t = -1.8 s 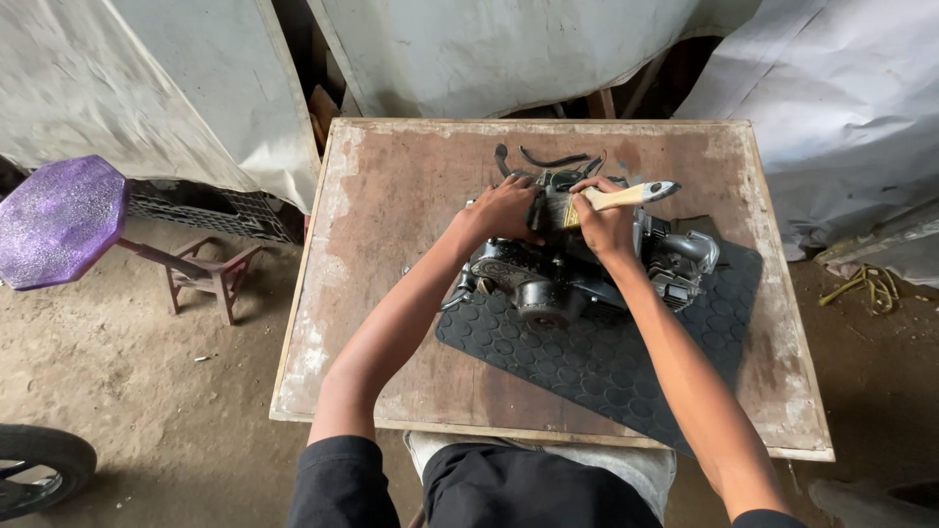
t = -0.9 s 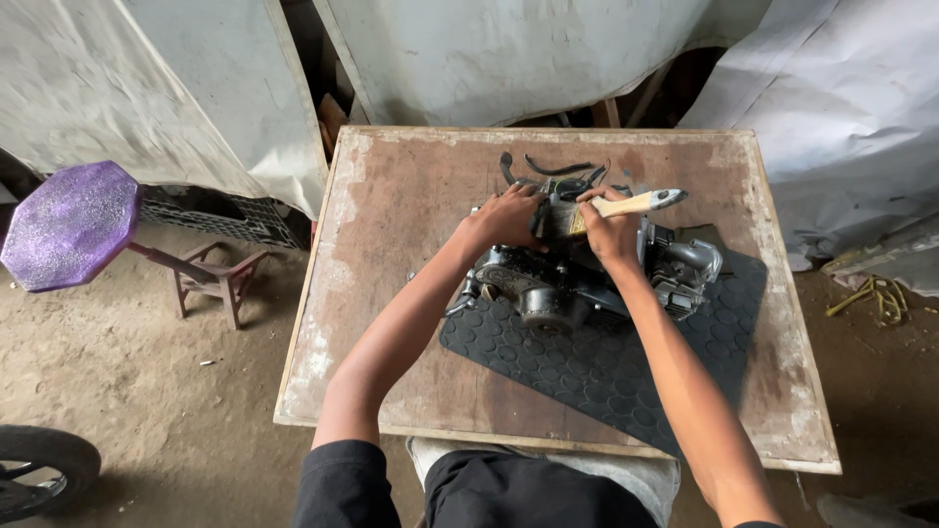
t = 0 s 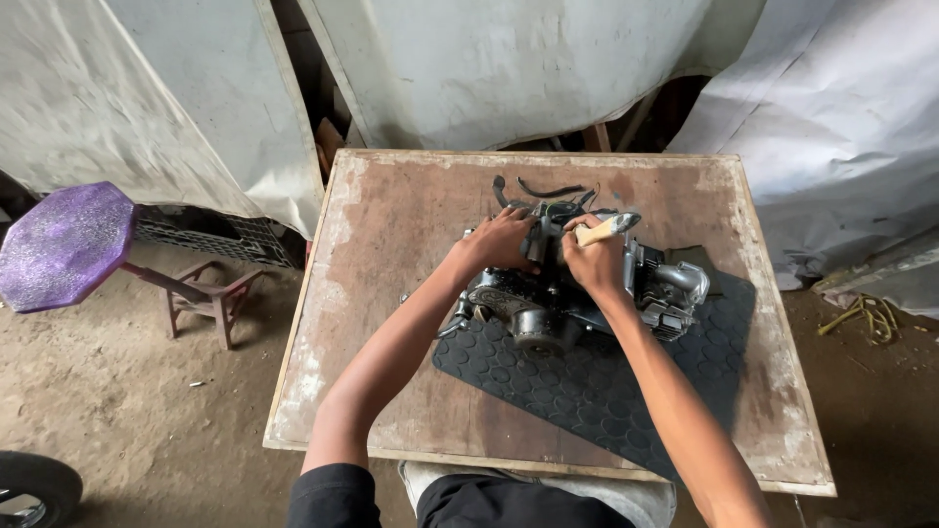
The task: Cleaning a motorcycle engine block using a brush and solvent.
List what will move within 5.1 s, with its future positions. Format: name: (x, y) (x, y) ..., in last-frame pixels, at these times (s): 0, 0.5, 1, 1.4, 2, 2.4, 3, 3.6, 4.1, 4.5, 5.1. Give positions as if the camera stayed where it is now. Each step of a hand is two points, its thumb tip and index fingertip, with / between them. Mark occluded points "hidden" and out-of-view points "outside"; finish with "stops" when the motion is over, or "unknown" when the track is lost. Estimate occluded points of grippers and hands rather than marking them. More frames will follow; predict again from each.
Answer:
wooden-handled paintbrush: (599, 232) (589, 220) (597, 212) (571, 214) (598, 199) (597, 199) (570, 214) (598, 207) (596, 265) (576, 283) (570, 217)
left hand: (539, 272)/(536, 219) (539, 271)/(535, 221) (540, 276)/(535, 224) (539, 274)/(534, 224) (536, 276)/(534, 223) (537, 274)/(535, 222) (538, 275)/(535, 221) (536, 278)/(534, 229) (531, 279)/(532, 220) (539, 288)/(541, 244) (566, 252)/(571, 216)
right hand: (569, 239)/(563, 233) (569, 238)/(568, 240) (571, 219)/(567, 213) (558, 223)/(558, 223) (567, 207)/(569, 200) (564, 209)/(565, 202) (560, 226)/(566, 230) (567, 222)/(572, 207) (570, 300)/(570, 278) (566, 294)/(573, 267) (559, 257)/(567, 215)

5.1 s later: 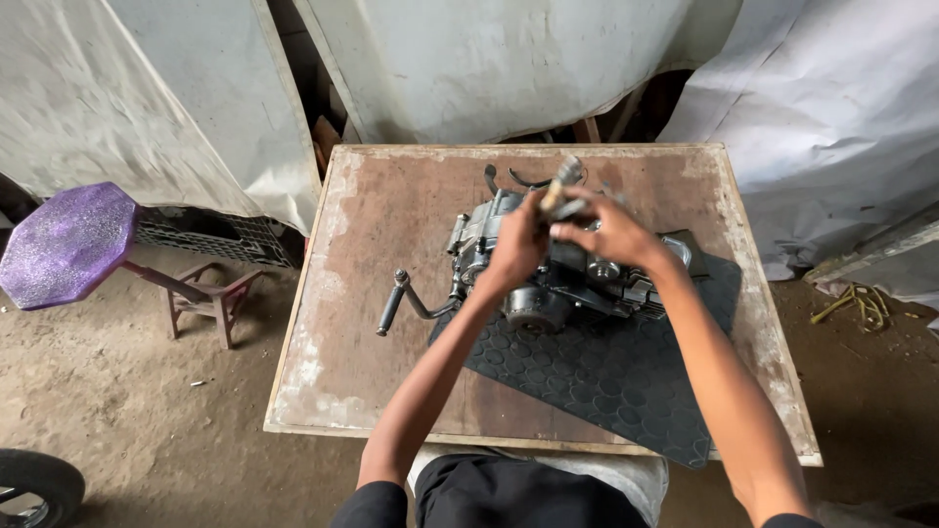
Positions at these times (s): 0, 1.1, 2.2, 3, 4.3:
wooden-handled paintbrush: (553, 195) (474, 173) (441, 190) (462, 178) (495, 187)
left hand: (550, 229)/(554, 194) (505, 189)/(482, 177) (459, 193)/(454, 200) (480, 188)/(467, 185) (516, 199)/(504, 201)
right hand: (542, 232)/(550, 193) (574, 203)/(584, 187) stops

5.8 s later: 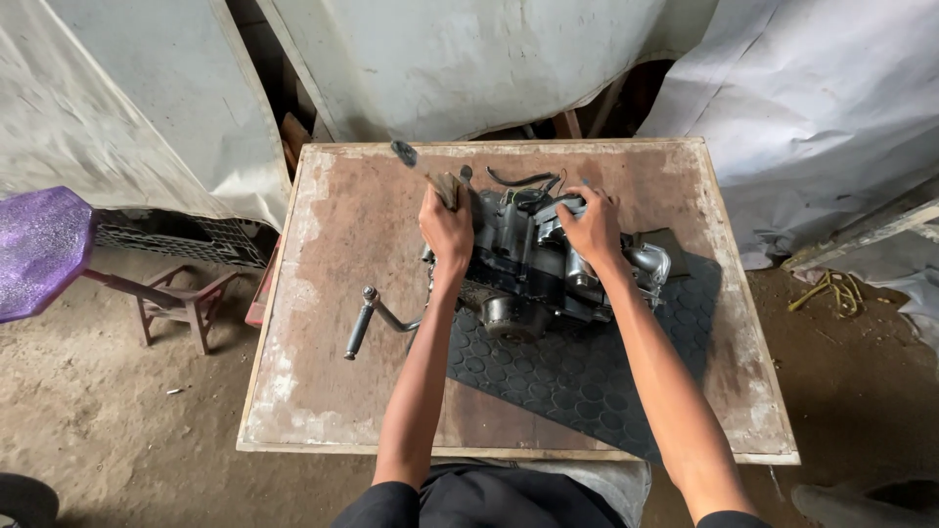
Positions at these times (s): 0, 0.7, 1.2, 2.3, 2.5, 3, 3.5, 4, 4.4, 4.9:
wooden-handled paintbrush: (439, 186) (508, 219) (453, 204) (492, 229) (562, 257) (494, 215) (499, 178) (507, 197) (548, 204) (555, 228)
left hand: (461, 187)/(451, 196) (494, 213)/(498, 193) (485, 216)/(475, 212) (482, 237)/(484, 199) (547, 263)/(559, 228) (521, 229)/(503, 241) (520, 201)/(505, 206) (535, 234)/(515, 208) (538, 236)/(530, 201) (488, 218)/(500, 197)
right hand: (559, 210)/(565, 195) (560, 209)/(567, 195) (559, 210)/(567, 197) (563, 209)/(568, 197) (561, 211)/(567, 198) (562, 209)/(564, 198) (562, 208)/(564, 196) (546, 212)/(558, 191) (527, 230)/(553, 203) (526, 261)/(539, 232)

